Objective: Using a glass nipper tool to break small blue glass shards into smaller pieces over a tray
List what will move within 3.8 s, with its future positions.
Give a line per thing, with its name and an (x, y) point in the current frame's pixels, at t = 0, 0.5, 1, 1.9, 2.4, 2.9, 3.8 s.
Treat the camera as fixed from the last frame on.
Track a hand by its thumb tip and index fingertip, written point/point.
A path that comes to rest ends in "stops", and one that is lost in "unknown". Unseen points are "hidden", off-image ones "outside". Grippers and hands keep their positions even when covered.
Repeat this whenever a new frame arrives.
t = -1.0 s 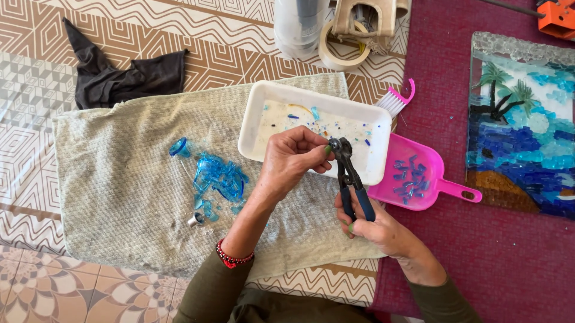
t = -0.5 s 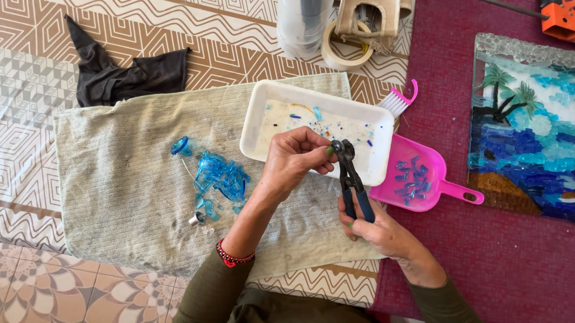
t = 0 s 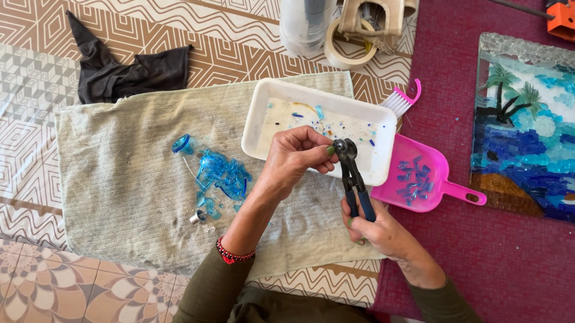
left hand: (332, 150)/(332, 146) (334, 149)/(332, 136) (333, 147)/(330, 137) (330, 154)/(327, 151) (329, 155)/(325, 153) stops
right hand: (350, 224)/(343, 214) (355, 219)/(348, 206) (355, 222)/(345, 206) (354, 234)/(336, 211) (356, 238)/(335, 213) (360, 243)/(332, 209) (360, 242)/(331, 210)

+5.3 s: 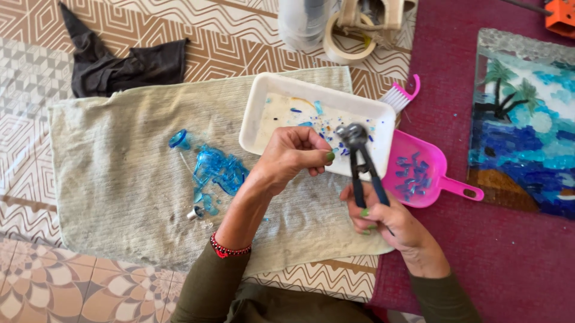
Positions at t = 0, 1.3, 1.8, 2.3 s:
black glass nipper with blue handles: (361, 161) (378, 170) (364, 168) (364, 158)
small light blue glass shard: (305, 125) (308, 128) (315, 117) (327, 128)
left hand: (330, 158)/(328, 152) (300, 138)/(295, 135) (310, 116)/(307, 97) (324, 134)/(326, 115)
right hand: (363, 215)/(343, 197) (382, 238)/(349, 209) (364, 232)/(341, 203) (367, 215)/(344, 197)

